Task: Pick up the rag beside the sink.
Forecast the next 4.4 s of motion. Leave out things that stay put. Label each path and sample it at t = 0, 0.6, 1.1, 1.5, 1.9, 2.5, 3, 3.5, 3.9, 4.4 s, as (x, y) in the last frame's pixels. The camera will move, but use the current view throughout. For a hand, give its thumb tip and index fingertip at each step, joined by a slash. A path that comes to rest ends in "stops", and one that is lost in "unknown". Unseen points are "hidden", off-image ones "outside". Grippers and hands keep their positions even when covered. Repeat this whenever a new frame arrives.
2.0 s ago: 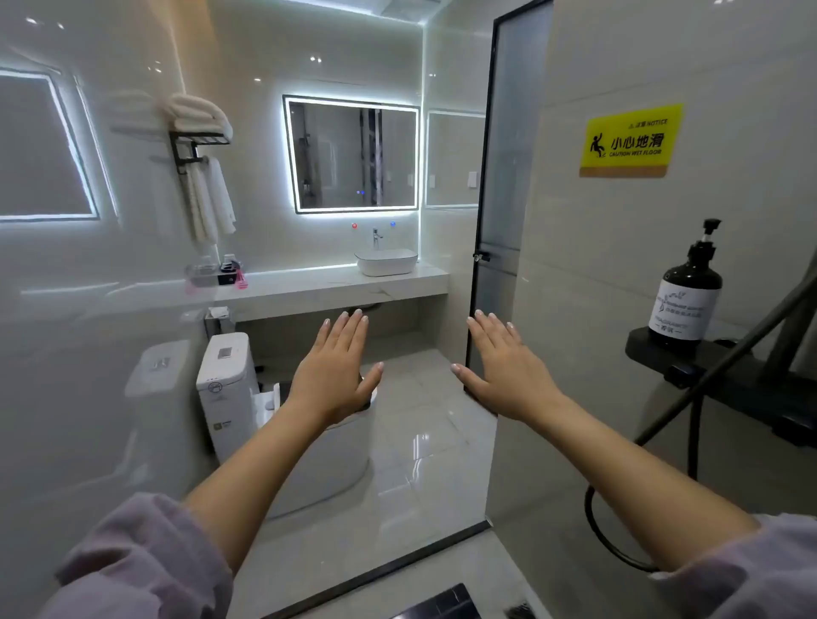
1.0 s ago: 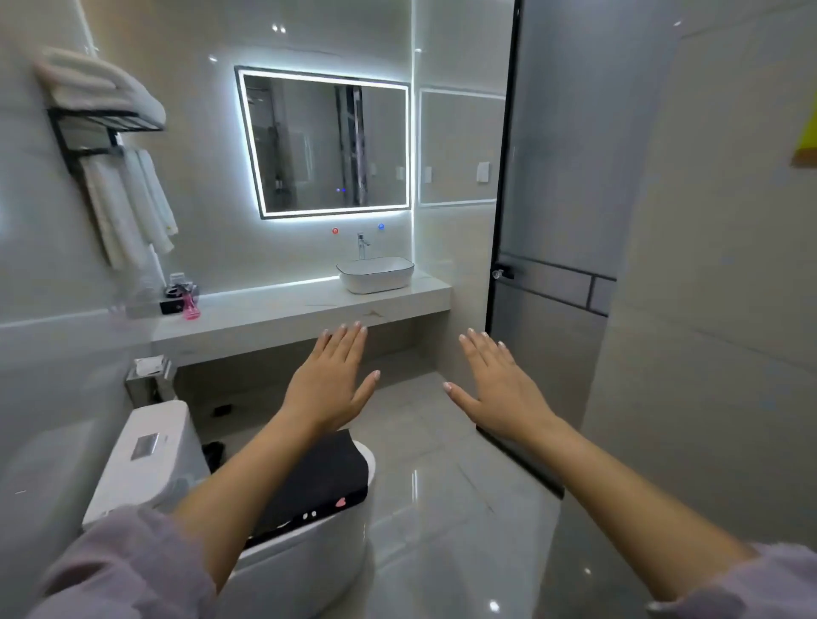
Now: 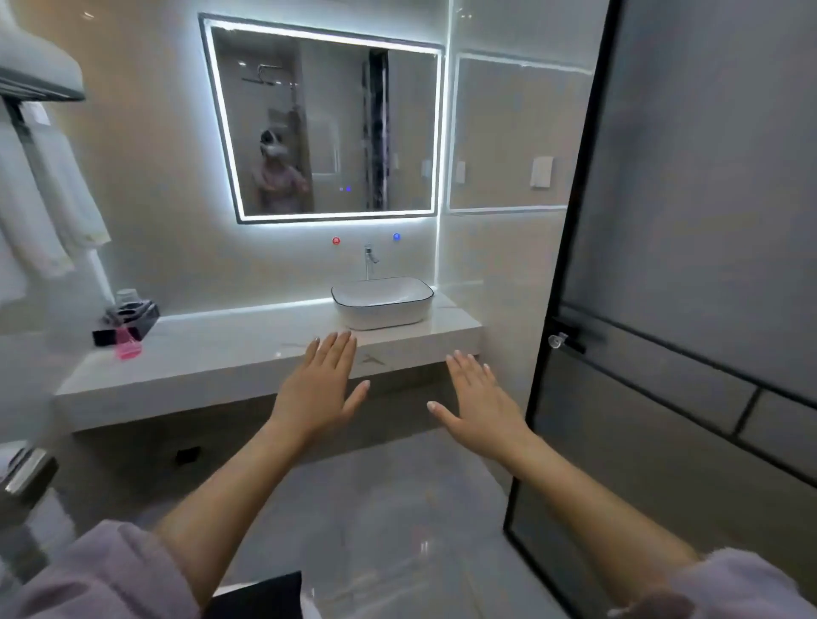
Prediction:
left hand: (369, 376)/(354, 328) (371, 291)/(361, 265) (379, 271)/(369, 253) (377, 247)/(364, 233) (368, 238)/(357, 222) (359, 225)/(351, 211) (379, 228)/(372, 216) (406, 255)/(400, 248) (411, 273)/(404, 271) (415, 285)/(410, 284)
right hand: (431, 397)/(452, 348) (407, 297)/(420, 270) (404, 266)/(412, 247) (401, 243)/(404, 227) (388, 236)/(392, 222) (375, 225)/(380, 211) (392, 229)/(397, 217) (419, 251)/(426, 244) (422, 271)/(428, 266) (425, 286)/(431, 283)

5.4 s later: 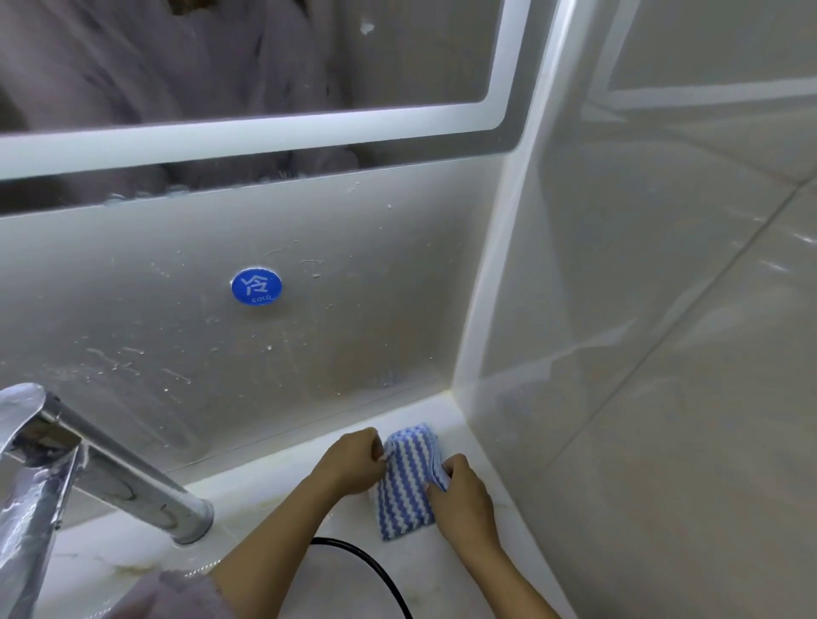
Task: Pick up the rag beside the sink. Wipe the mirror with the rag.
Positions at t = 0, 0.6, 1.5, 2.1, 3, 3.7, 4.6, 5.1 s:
left hand: (381, 461)/(376, 457) (367, 456)/(375, 435) unknown
right hand: (431, 479)/(439, 476) (455, 465)/(476, 422) unknown

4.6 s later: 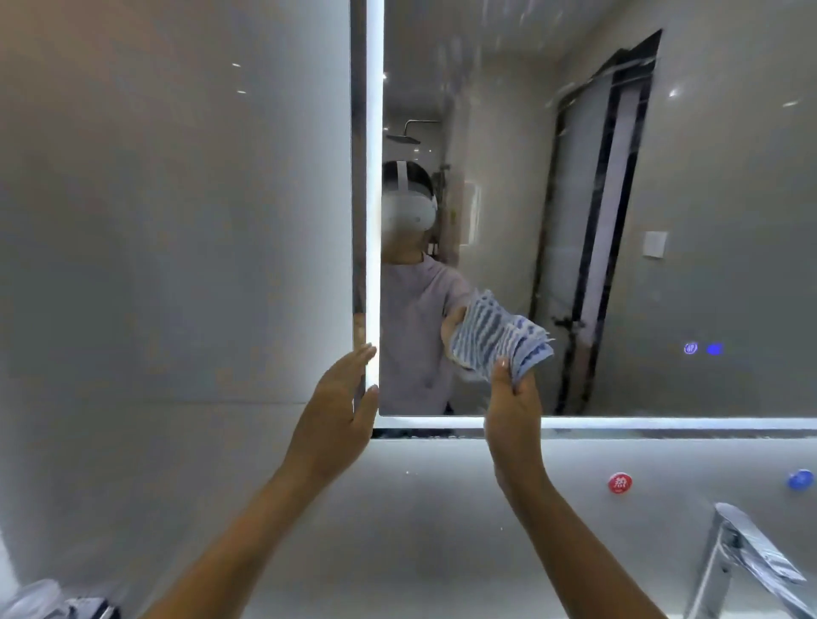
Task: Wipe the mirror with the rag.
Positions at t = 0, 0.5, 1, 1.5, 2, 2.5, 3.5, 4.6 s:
blue and white striped rag: (503, 342) (458, 353) (458, 302) (452, 307) (465, 394) (490, 397) (562, 326) (590, 370)
left hand: (372, 384)/(375, 344) (393, 334)/(391, 287) (391, 327)/(391, 287) (392, 332)/(394, 288) (385, 329)/(388, 285) (398, 326)/(391, 289) (434, 340)/(396, 287) (431, 349)/(393, 290)
right hand: (498, 357)/(500, 342) (416, 363)/(447, 327) (423, 331)/(428, 289) (423, 334)/(419, 296) (456, 429)/(431, 393) (476, 439)/(457, 401) (542, 350)/(531, 312) (563, 392)/(571, 353)

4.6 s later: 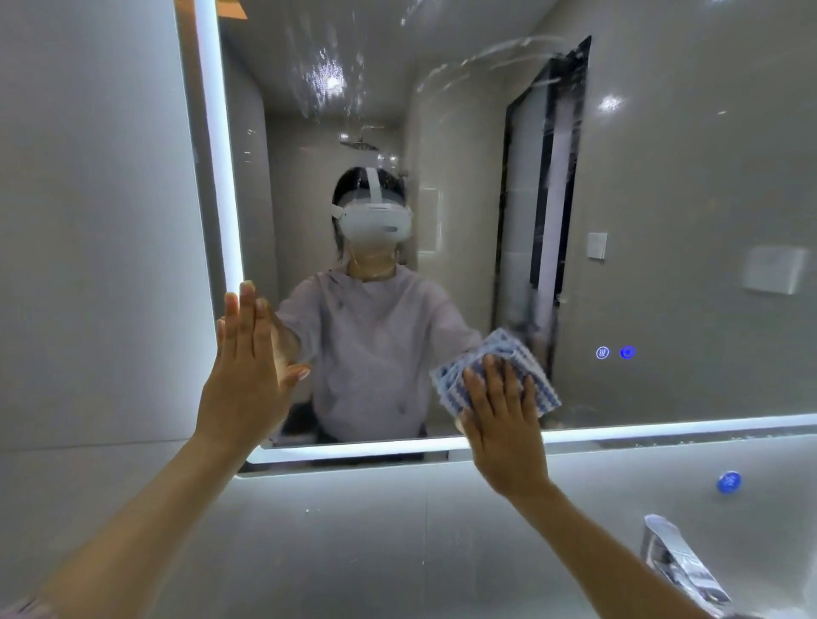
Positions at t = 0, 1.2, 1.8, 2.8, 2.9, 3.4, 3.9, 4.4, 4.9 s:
blue and white striped rag: (495, 382) (502, 297) (432, 310) (418, 144) (398, 181) (401, 127) (377, 176) (382, 102) (394, 29)
left hand: (309, 368)/(262, 302) (310, 353)/(258, 302) (307, 358)/(259, 300) (311, 353)/(263, 307) (310, 352)/(262, 308) (309, 355)/(261, 310) (336, 267)/(267, 179) (334, 263)/(270, 180) (333, 261)/(265, 176)
right hand: (469, 408)/(476, 363) (469, 315)/(488, 268) (411, 345)/(393, 304) (383, 174)/(385, 118) (364, 221)/(356, 170) (367, 161)/(362, 103) (357, 213)/(333, 165) (347, 146)/(332, 83) (349, 52)/outside

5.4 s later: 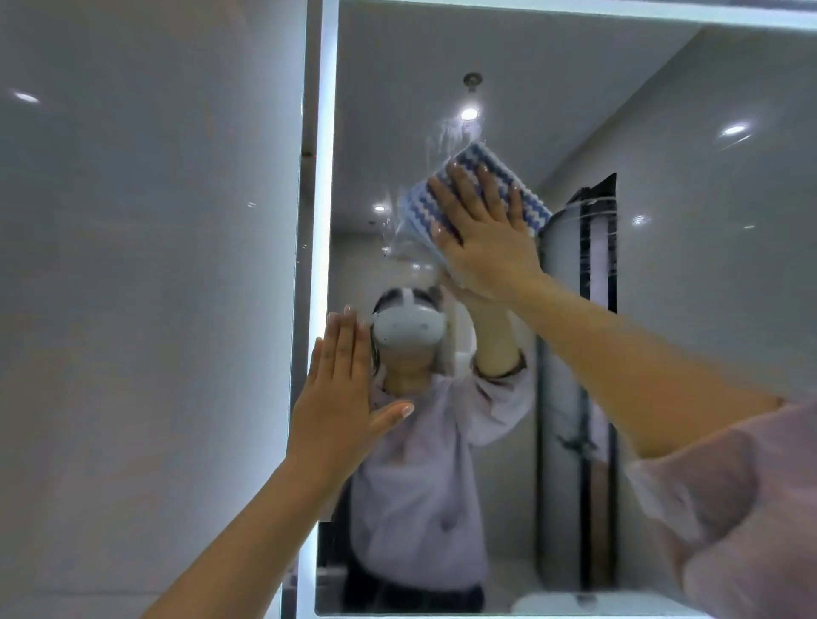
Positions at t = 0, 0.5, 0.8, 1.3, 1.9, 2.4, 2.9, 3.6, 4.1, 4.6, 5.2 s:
blue and white striped rag: (475, 207) (434, 193) (441, 208) (491, 199) (460, 149) (416, 180) (410, 232) (450, 206) (497, 201) (501, 250) (567, 256)
right hand: (437, 223)/(440, 173) (402, 221)/(392, 177) (406, 220)/(415, 171) (450, 205)/(481, 156) (424, 156)/(444, 107) (390, 205)/(381, 156) (381, 265)/(372, 220) (413, 229)/(419, 175) (465, 225)/(472, 176) (468, 274)/(476, 224) (529, 266)/(558, 220)

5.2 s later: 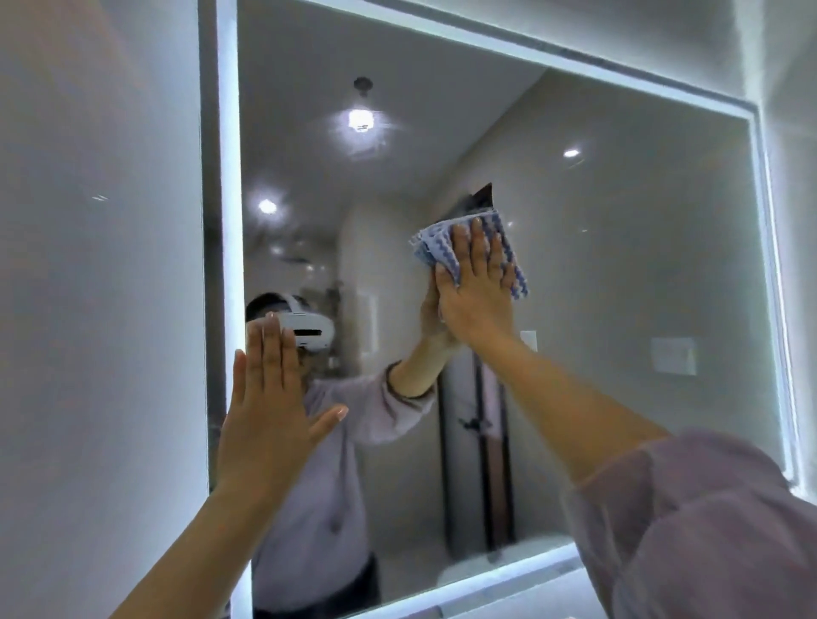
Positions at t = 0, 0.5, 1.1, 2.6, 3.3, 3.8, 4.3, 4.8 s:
blue and white striped rag: (472, 257) (506, 272) (494, 298) (467, 249) (430, 232) (477, 237) (555, 266) (554, 299)
left hand: (347, 406)/(283, 329) (353, 408)/(281, 335) (451, 365)/(399, 322) (467, 368)/(409, 326) (455, 365)/(400, 333) (453, 371)/(404, 329) (460, 373)/(408, 328) (454, 374)/(413, 323)
right hand: (441, 266)/(463, 225) (484, 283)/(502, 241) (482, 329)/(466, 286) (448, 281)/(442, 235) (418, 261)/(398, 222) (449, 255)/(455, 208) (527, 277)/(545, 236) (530, 315)/(535, 274)

